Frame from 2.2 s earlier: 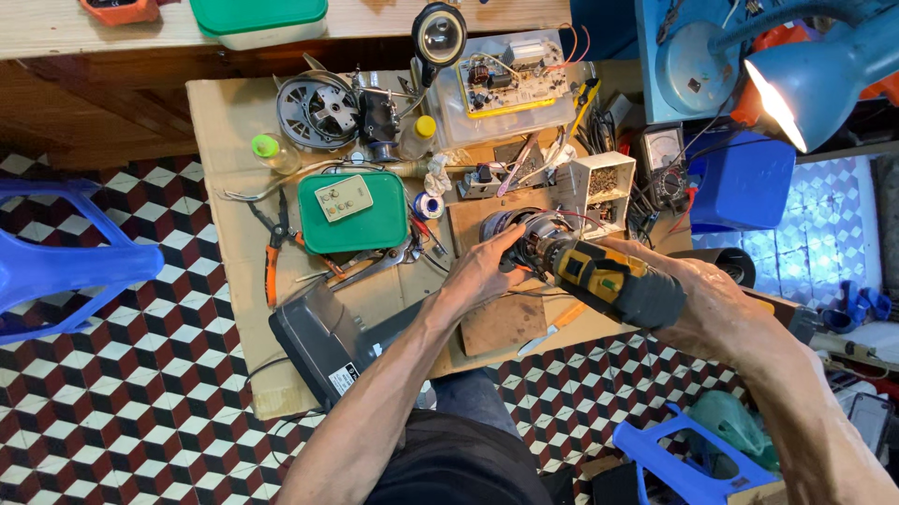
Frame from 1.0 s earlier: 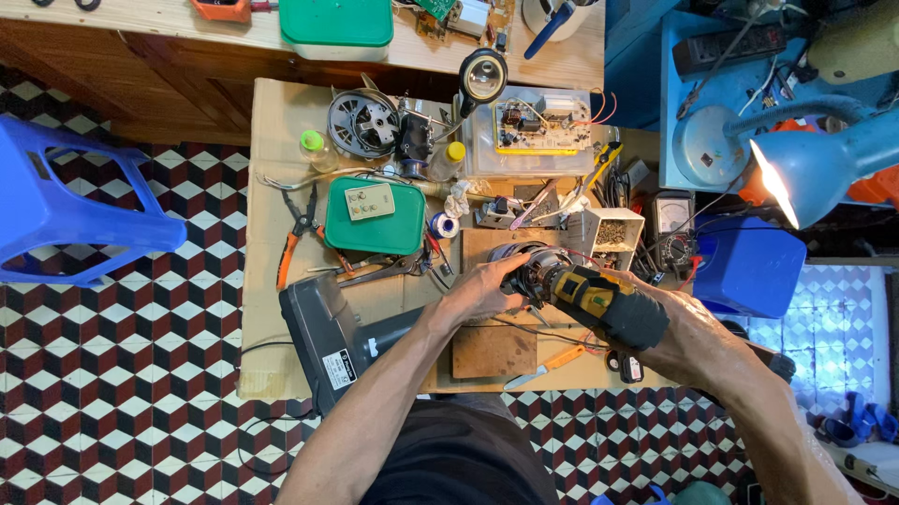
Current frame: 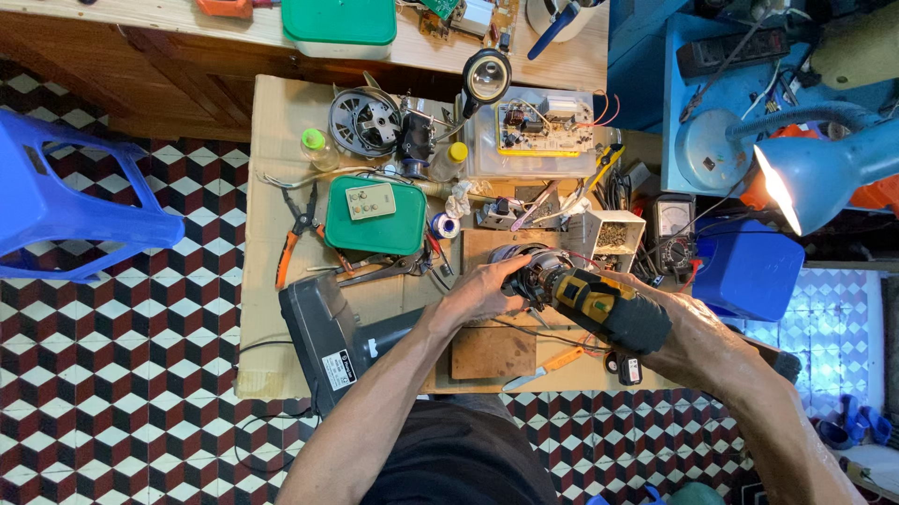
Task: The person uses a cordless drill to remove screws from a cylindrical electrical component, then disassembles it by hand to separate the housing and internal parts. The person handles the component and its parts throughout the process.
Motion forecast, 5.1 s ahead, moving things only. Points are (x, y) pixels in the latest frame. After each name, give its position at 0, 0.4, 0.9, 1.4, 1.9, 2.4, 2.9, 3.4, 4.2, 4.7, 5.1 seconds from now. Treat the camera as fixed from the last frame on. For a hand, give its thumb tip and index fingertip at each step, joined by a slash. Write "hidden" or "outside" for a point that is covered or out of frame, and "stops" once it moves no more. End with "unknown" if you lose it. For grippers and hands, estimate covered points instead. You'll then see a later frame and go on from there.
yellow and black cordless drill: (610, 310) (610, 311) (612, 312) (616, 312) (615, 314) (617, 313) (630, 313) (630, 286) (637, 294) stops
left hand: (524, 308)/(528, 257) (523, 307)/(527, 257) (524, 306)/(529, 256) (524, 307)/(529, 257) (525, 308)/(530, 256) (525, 306)/(530, 257) (666, 340)/(676, 265) (648, 280)/(640, 251) (652, 285)/(626, 273) (659, 276)/(630, 268) (657, 274)/(628, 265)
right hand: (602, 341)/(597, 270) (604, 341)/(596, 270) (603, 345)/(600, 268) (602, 341)/(600, 279) (585, 339)/(597, 315) (583, 340)/(597, 322) (620, 353)/(618, 331) (639, 357)/(642, 334) (628, 353)/(625, 346) (621, 347)/(617, 338) (631, 357)/(632, 353)

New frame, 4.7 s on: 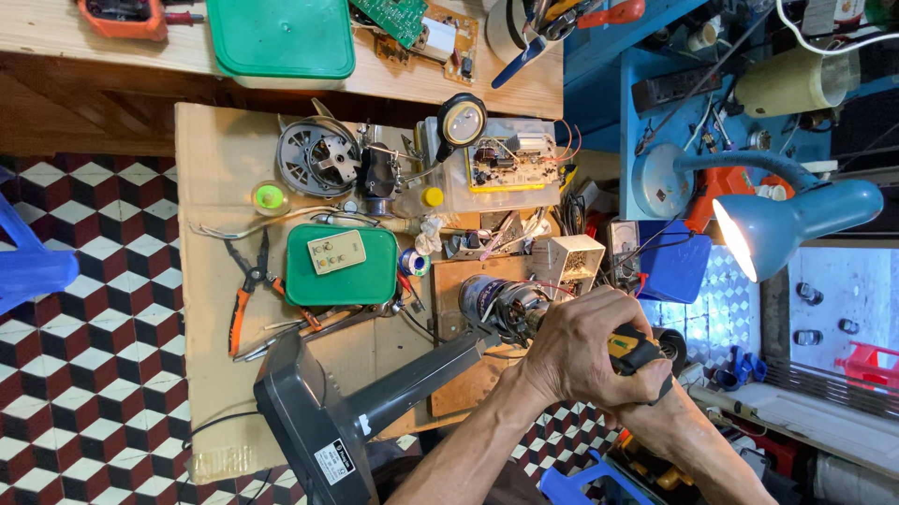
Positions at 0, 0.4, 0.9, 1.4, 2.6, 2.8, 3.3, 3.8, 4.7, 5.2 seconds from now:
yellow and black cordless drill: (625, 349) (625, 350) (620, 351) (623, 345) (589, 343) (586, 344) (584, 335) (602, 370) (645, 407) (620, 394)
cylindrical metal fan motor: (503, 307) (503, 307) (503, 307) (503, 307) (506, 304) (507, 306) (505, 310) (512, 318) (540, 326) (537, 318)
left hand: (663, 370)/(627, 348) (661, 367)/(626, 347) (653, 366)/(626, 344) (663, 365)/(628, 342) (495, 298)/(498, 285) (494, 298)/(498, 284) (493, 297)/(497, 284) (504, 302)/(505, 292) (516, 318)/(510, 309) (509, 317)/(504, 306)
right hand: (604, 394)/(598, 386) (610, 400)/(611, 395) (612, 400)/(603, 376) (602, 400)/(600, 379) (561, 370)/(571, 346) (559, 374)/(570, 357) (552, 361)/(567, 347) (564, 392)/(577, 372) (621, 403)/(608, 395) (602, 401)/(587, 389)

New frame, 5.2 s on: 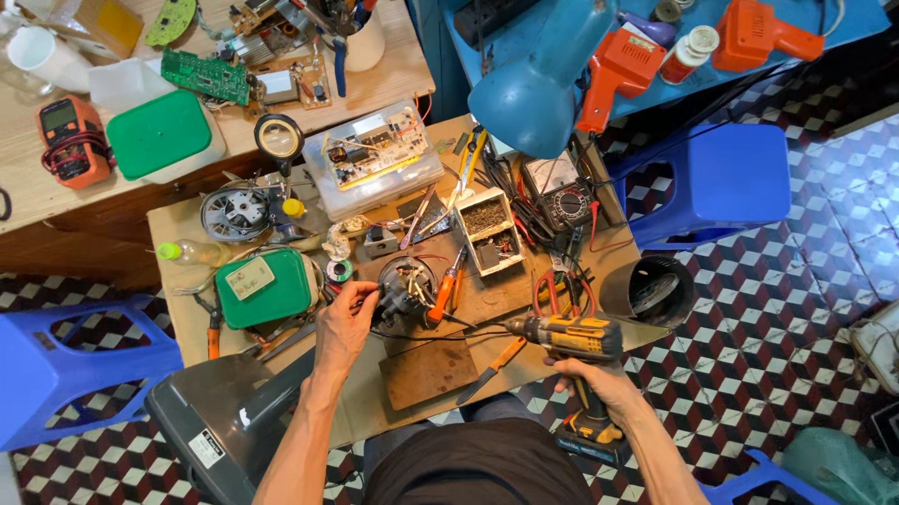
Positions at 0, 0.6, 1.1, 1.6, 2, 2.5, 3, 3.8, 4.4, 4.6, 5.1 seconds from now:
yellow and black cordless drill: (580, 351) (527, 320) (449, 373) (358, 408) (345, 407) (352, 392) stops
cylindrical metal fan motor: (406, 288) (399, 289) (389, 297) (372, 295) (377, 301) (387, 291) (395, 288) (386, 289) (388, 292) (388, 292) (399, 292)
small thin screw: hidden hidden hidden hidden hidden hidden hidden hidden (415, 334) (430, 302) (426, 296)
left hand: (377, 295)/(372, 286) (371, 295)/(367, 286) (360, 300)/(355, 292) (347, 296)/(340, 290) (347, 300)/(343, 294) (357, 290)/(353, 287) (362, 290)/(360, 284) (351, 289)/(350, 285) (351, 288)/(349, 285) (351, 284)/(349, 282) (386, 261)/(391, 248)
right hand: (562, 365)/(553, 356) (512, 335)/(502, 342) (442, 388)/(432, 390) (355, 380)/(351, 376) (330, 369)/(331, 364) (387, 331)/(399, 320) (396, 324)/(401, 318) (387, 327)/(393, 320) (417, 342)/(423, 342) (426, 327)/(438, 311) (429, 314)/(434, 301)

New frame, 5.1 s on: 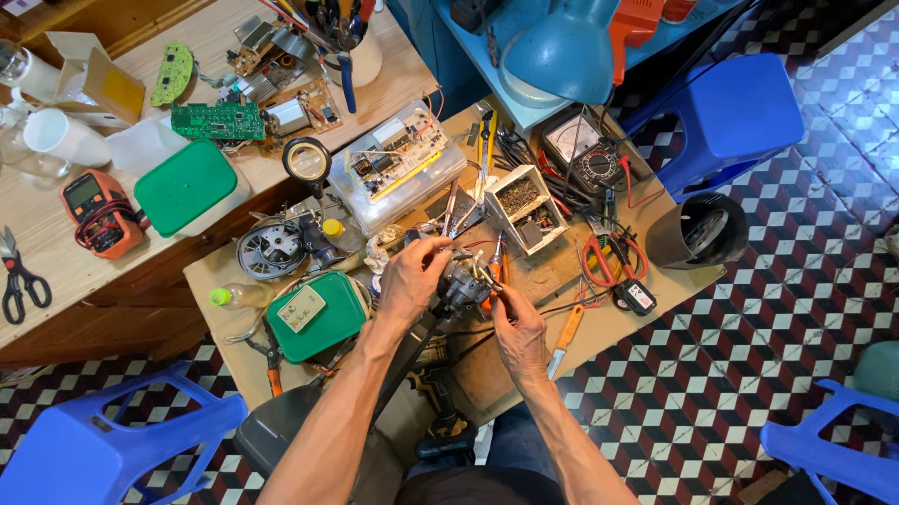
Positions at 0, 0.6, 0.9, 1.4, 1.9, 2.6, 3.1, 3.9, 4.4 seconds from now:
small thin screw: (489, 282) (488, 280) (488, 281) (486, 278) (511, 276) (549, 274) (737, 263) (698, 229) hidden
small thin screw: hidden hidden hidden hidden (438, 275) (447, 303) hidden hidden hidden
left hand: (445, 255)/(446, 243) (459, 259)/(458, 250) (461, 256)/(459, 248) (464, 236)/(462, 228) (427, 276)/(430, 276) (438, 310)/(442, 306) (653, 259)/(647, 259) (625, 256)/(625, 257) (546, 319)/(542, 316)
right hand: (497, 299)/(497, 285) (495, 282)/(497, 272) (496, 277)/(500, 270) (498, 281)/(496, 269) (500, 286)/(494, 270) (561, 283)/(559, 278) (750, 270)/(744, 267) (713, 221)/(700, 219) (697, 204)/(676, 208)

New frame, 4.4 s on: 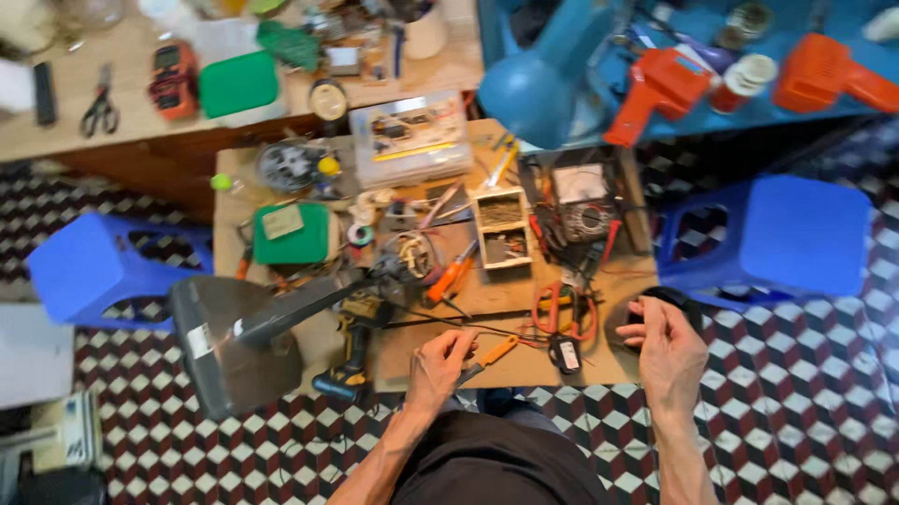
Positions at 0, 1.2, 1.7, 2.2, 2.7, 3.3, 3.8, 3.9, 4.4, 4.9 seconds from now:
left hand: (464, 339)/(467, 336) (404, 273)/(393, 242) (403, 275)/(390, 239) (408, 283)/(389, 229) (409, 277)/(391, 235) (402, 275)/(391, 232) (383, 295)/(359, 245) (379, 296)/(359, 256) (341, 319)/(348, 311) (351, 353)/(358, 338)
right hand: (649, 301)/(636, 297) (414, 288)/(428, 246) (416, 288)/(433, 244) (412, 292)/(437, 248) (416, 290)/(433, 241) (412, 290)/(432, 240) (422, 298)/(454, 250) (447, 302)/(483, 269) (487, 376)/(478, 381) (465, 311)/(474, 314)

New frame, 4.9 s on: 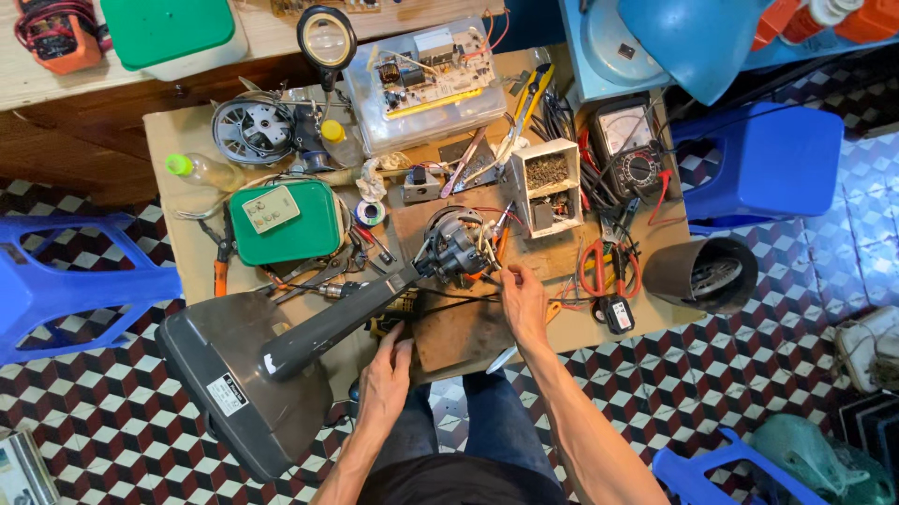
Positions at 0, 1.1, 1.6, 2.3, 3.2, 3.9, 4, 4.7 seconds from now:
yellow and black cordless drill: (389, 320) (389, 320) (379, 329) (385, 388) (297, 424) (293, 410) stops
left hand: (400, 346)/(396, 327) (463, 289)/(444, 279) (389, 341)/(350, 337) (401, 415)/(363, 372) (328, 425)/(361, 395) (329, 408)/(364, 390) stops
right hand: (505, 271)/(507, 271) (505, 285)/(505, 279) (502, 295)/(500, 277) (461, 363)/(454, 364) (394, 302)/(376, 294) (390, 296)/(378, 299) stops

